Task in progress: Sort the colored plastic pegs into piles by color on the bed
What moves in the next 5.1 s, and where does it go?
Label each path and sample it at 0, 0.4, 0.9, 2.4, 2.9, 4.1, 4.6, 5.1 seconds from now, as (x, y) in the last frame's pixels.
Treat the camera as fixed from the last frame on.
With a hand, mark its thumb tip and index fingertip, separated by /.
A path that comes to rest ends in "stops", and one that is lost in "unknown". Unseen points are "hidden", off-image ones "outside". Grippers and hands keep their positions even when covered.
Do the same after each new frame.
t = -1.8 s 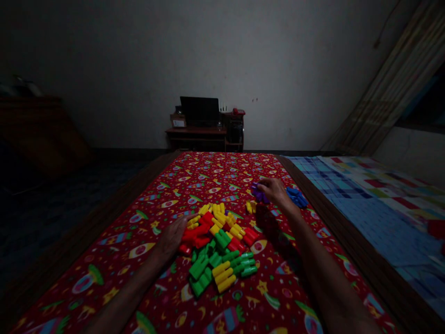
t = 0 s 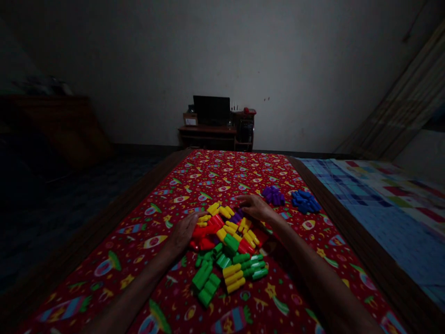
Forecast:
purple plastic peg: (236, 219) (236, 219) (236, 219) (273, 182) (219, 204) (274, 190) hidden hidden
red plastic peg: hidden hidden hidden (269, 189) (217, 219) hidden (200, 218) (200, 218)
right hand: (244, 210)/(234, 200) (252, 196)/(245, 190) (276, 182)/(272, 181) (275, 181)/(273, 179) (225, 207)/(223, 208) (274, 182)/(271, 184) (232, 217)/(228, 216) (234, 220)/(228, 213)

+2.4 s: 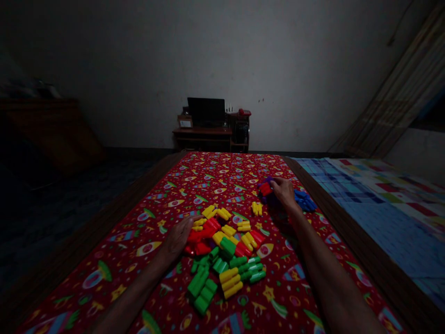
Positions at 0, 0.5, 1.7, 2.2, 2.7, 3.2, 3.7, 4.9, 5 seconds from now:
purple plastic peg: (269, 183) (215, 207) (270, 190) hidden hidden hidden hidden hidden hidden
red plastic peg: (265, 189) (212, 222) hidden (195, 222) stops
purple plastic peg: hidden hidden hidden hidden (225, 218) (244, 205) (261, 193) hidden hidden
purple plastic peg: hidden hidden (215, 212) (215, 212) (215, 212) (215, 212) (215, 212) (278, 184) (278, 186)
right hand: (271, 181)/(269, 179) (220, 210)/(218, 211) (270, 183)/(267, 184) (228, 219)/(225, 218) (231, 222)/(224, 216) unknown

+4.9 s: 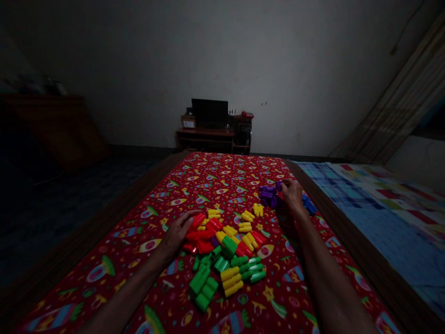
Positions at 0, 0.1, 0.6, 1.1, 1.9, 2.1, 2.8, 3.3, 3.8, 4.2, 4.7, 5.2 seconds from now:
purple plastic peg: (280, 186) (279, 188) (280, 196) (265, 186) hidden hidden hidden hidden hidden hidden hidden hidden
purple plastic peg: (215, 241) (215, 241) (215, 241) (215, 241) (215, 241) (215, 241) (215, 241) (216, 237) (218, 233) (219, 230) (277, 195) (273, 192)
right hand: (283, 184)/(280, 181) (283, 187)/(282, 184) (283, 194)/(280, 194) (270, 180)/(267, 180) (266, 178)/(271, 186) (268, 180)/(275, 190) (262, 183)/(262, 189) (212, 244)/(212, 234) (231, 235)/(232, 233) (224, 234)/(225, 232) (276, 190)/(276, 189) (275, 186)/(274, 190)

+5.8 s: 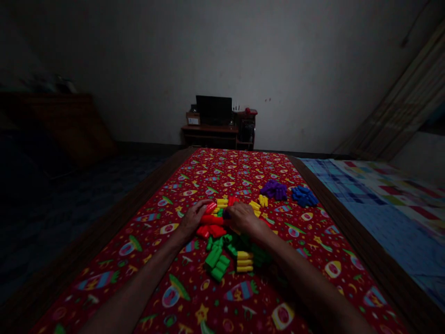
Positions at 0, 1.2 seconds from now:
right hand: (224, 223)/(227, 215) (265, 193)/(263, 192)

